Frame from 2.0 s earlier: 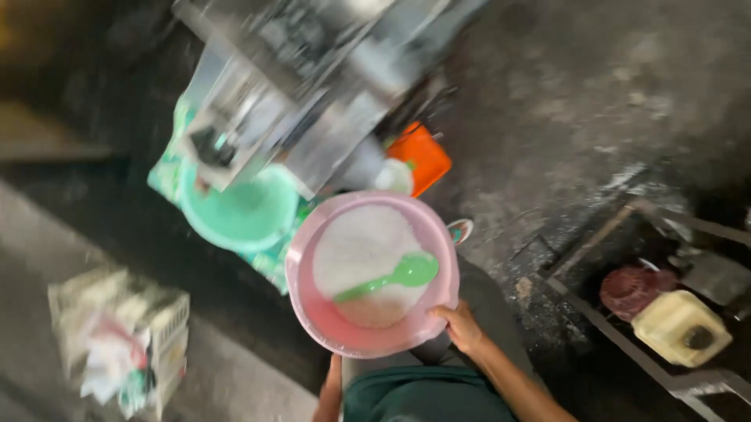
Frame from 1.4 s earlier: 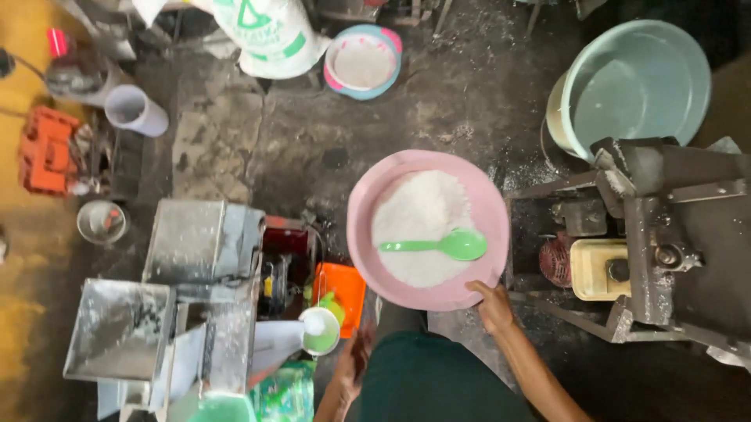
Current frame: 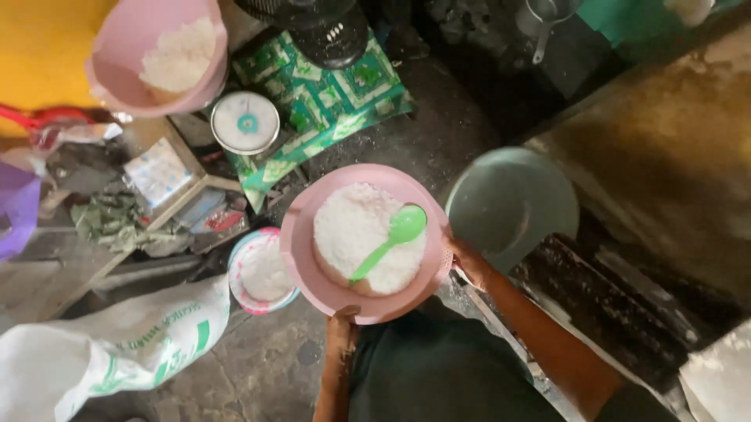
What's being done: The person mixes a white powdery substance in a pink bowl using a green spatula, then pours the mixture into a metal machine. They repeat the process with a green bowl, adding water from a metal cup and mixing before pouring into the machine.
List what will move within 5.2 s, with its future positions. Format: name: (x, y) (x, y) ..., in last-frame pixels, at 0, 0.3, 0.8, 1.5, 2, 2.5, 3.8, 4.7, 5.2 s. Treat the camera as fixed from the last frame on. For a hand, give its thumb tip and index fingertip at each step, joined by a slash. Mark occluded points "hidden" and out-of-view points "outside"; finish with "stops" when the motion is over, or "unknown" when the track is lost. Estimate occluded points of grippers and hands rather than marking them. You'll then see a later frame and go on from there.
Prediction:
pink plastic bowl: (366, 244) (355, 171) (391, 86) (431, 67) (411, 90) (361, 112) (314, 179) (308, 162) (321, 144)
green plastic spoon: (397, 234) (384, 169) (414, 88) (452, 58) (432, 78) (380, 102) (329, 157) (335, 189) (343, 158)
large metal cup with handle: hidden outside outside outside outside (388, 44) (280, 120) (325, 138) (353, 82)
left hand: (354, 307)/(352, 301) (328, 230)/(331, 224) (361, 133)/(362, 125) (423, 95)/(408, 99) (403, 129)/(417, 139) (390, 159)/(380, 161) (358, 212)/(347, 217) (356, 203)/(343, 209) (366, 192)/(351, 195)
right hand: (441, 239)/(434, 232) (458, 153)/(440, 164) (499, 30)/(490, 40) outside outside (411, 21)/(433, 20) (307, 109)/(317, 94) (356, 120)/(359, 105) (387, 73)/(399, 61)

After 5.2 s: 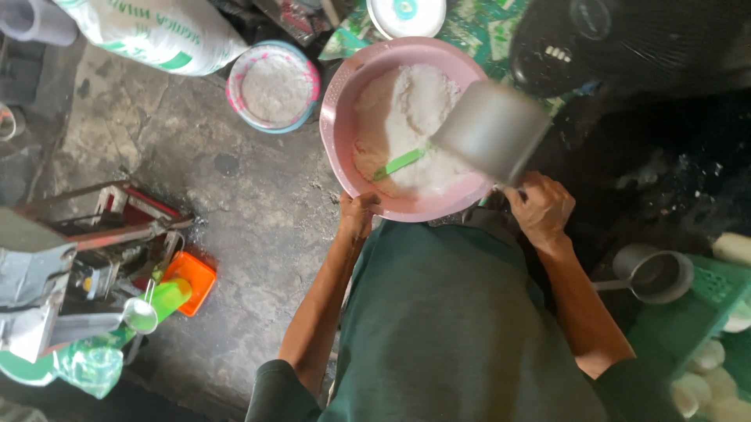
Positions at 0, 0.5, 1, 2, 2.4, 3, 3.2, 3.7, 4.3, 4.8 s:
pink plastic bowl: (410, 129) (445, 147) (478, 163) (482, 158) (409, 162) (250, 196) (215, 215) (117, 260) outside outside
green plastic spoon: (405, 159) (480, 159) (515, 170) (526, 159) (404, 165) (253, 156) (200, 173) (62, 239) outside outside
large metal cup with handle: (492, 132) (684, 183) (708, 210) (735, 207) (735, 207) hidden hidden hidden hidden hidden
left hand: (379, 200)/(371, 184) (417, 216)/(406, 192) (449, 234)/(450, 224) (468, 235)/(452, 219) (407, 237)/(392, 220) (292, 254)/(281, 243) (265, 259)/(253, 255) (169, 278)/(165, 285) (23, 284)/(25, 290) outside/(9, 260)
right hand: (505, 184)/(523, 193) (651, 216)/(632, 218) (668, 219)/(667, 223) (488, 198)/(486, 193) (421, 173)/(415, 164) (258, 126)/(257, 113) (207, 143)/(192, 138) (54, 210)/(59, 209) outside outside

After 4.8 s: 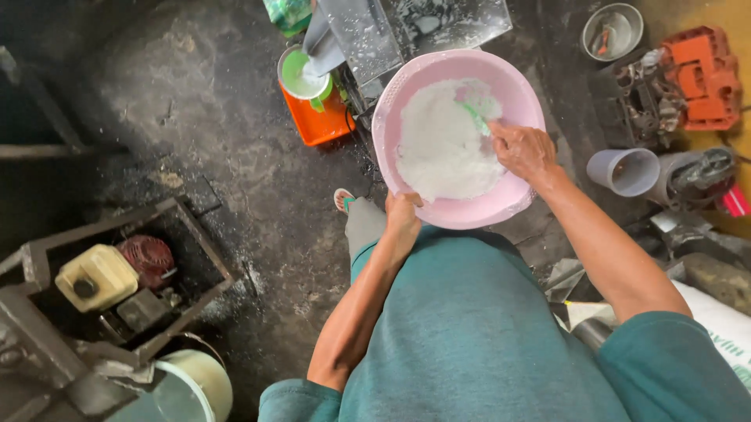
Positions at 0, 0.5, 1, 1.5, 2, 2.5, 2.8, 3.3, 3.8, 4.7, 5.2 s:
pink plastic bowl: (459, 138) (459, 134) (453, 138) (450, 141) (449, 140) (449, 136) (449, 139) (446, 139) stops
green plastic spoon: (476, 117) (473, 157) (501, 121) outside (466, 82) (484, 110) (481, 144) (447, 161) (484, 107) (491, 141) (459, 178)
left hand: (424, 205)/(406, 174) (430, 205)/(402, 174) (424, 206)/(397, 176) (418, 207)/(402, 177) (422, 206)/(394, 177) (420, 205)/(394, 179) (423, 207)/(398, 181) (419, 210)/(394, 185) stops
right hand: (500, 141)/(490, 133) (473, 162)/(465, 150) (526, 126)/(515, 110) (498, 12)/outside (510, 109)/(497, 97) (542, 129)/(522, 124) (502, 167)/(504, 166) (460, 166)/(451, 156) (507, 116)/(496, 102) (537, 152)/(533, 147) (472, 186)/(465, 174)

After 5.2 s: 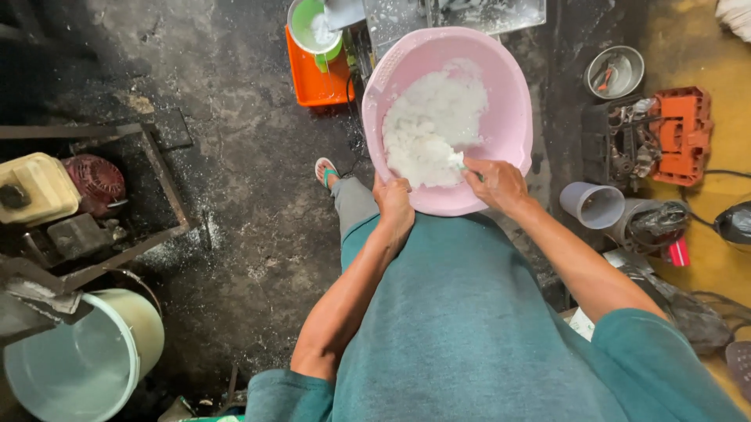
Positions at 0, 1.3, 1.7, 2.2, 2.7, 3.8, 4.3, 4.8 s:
pink plastic bowl: (447, 121) (438, 126) (445, 126) (449, 123) (449, 120) (454, 128) (458, 121) (450, 137)
green plastic spoon: (458, 163) outside (438, 156) (455, 111) (435, 135) (454, 162) (472, 145) (501, 103)
left hand: (410, 191)/(384, 159) (398, 191)/(384, 166) (402, 195)/(384, 167) (405, 191)/(390, 162) (403, 185)/(383, 155) (407, 181)/(387, 149) (405, 177)/(397, 149) (408, 186)/(385, 157)
right hand: (469, 173)/(464, 161) outside (485, 180)/(474, 165) (501, 142)/(494, 133) (484, 120)/(463, 113) (470, 168)/(462, 156) (484, 152)/(476, 139) (521, 119)/(513, 100)

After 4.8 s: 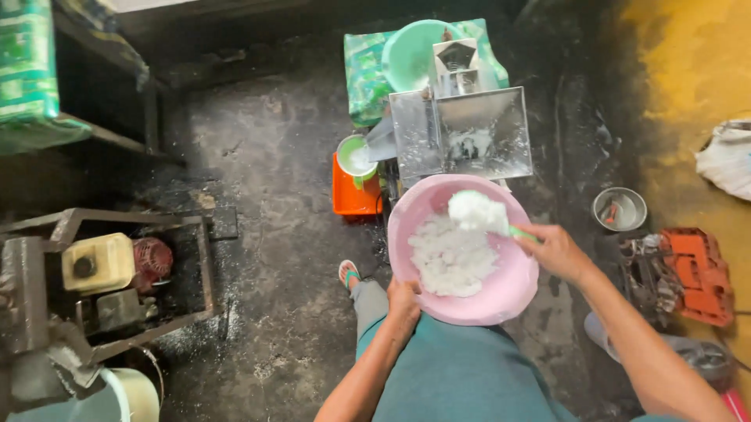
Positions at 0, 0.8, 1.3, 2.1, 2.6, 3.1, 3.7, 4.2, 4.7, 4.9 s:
pink plastic bowl: (462, 250) (463, 246) (470, 250) (470, 243) (478, 242) (463, 239) (464, 246) (466, 241) (471, 231) (475, 231)
green plastic spoon: (502, 226) (494, 173) (458, 246) (486, 213) (464, 269) (475, 247) (498, 135) (479, 201) (484, 275) (465, 268)
left hand: (423, 290)/(404, 262) (423, 290)/(403, 261) (420, 281)/(416, 258) (421, 279)/(416, 253) (428, 275)/(417, 245) (421, 284)/(401, 254) (423, 281)/(406, 256) (422, 279)/(412, 253) (428, 276)/(412, 244) (430, 279)/(414, 243)
right hand: (519, 240)/(512, 225) (534, 200)/(524, 183) (489, 252)/(473, 240) (526, 240)/(513, 222) (475, 275)/(469, 263) (494, 262)/(484, 250) (522, 166)/(514, 156) (522, 223)/(508, 205) (493, 290)/(490, 290) (470, 276)/(467, 266)

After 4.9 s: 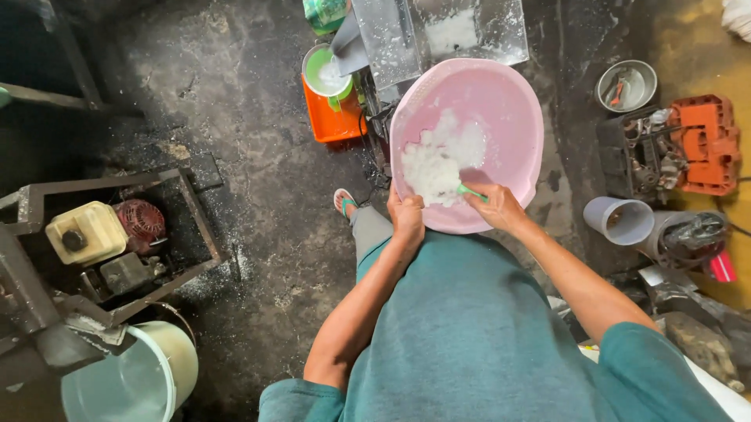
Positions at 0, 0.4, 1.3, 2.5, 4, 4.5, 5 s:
pink plastic bowl: (466, 145) (456, 150) (335, 182) (214, 153) (151, 228) (113, 241) (180, 230)
green plastic spoon: (459, 188) (464, 180) outside (321, 195) (313, 319) (272, 283) (319, 331)
left hand: (422, 205)/(400, 169) (413, 210)/(395, 176) (337, 253)/(324, 242) (204, 210)/(200, 203) (133, 281)/(138, 272) (99, 293)/(102, 283) (146, 280)/(141, 249)
right hand: (465, 196)/(461, 185) (478, 191)/(469, 177) (517, 46)/(503, 10) (339, 227)/(340, 211) (306, 345)/(314, 336) (272, 313)/(279, 302) (310, 358)/(321, 347)

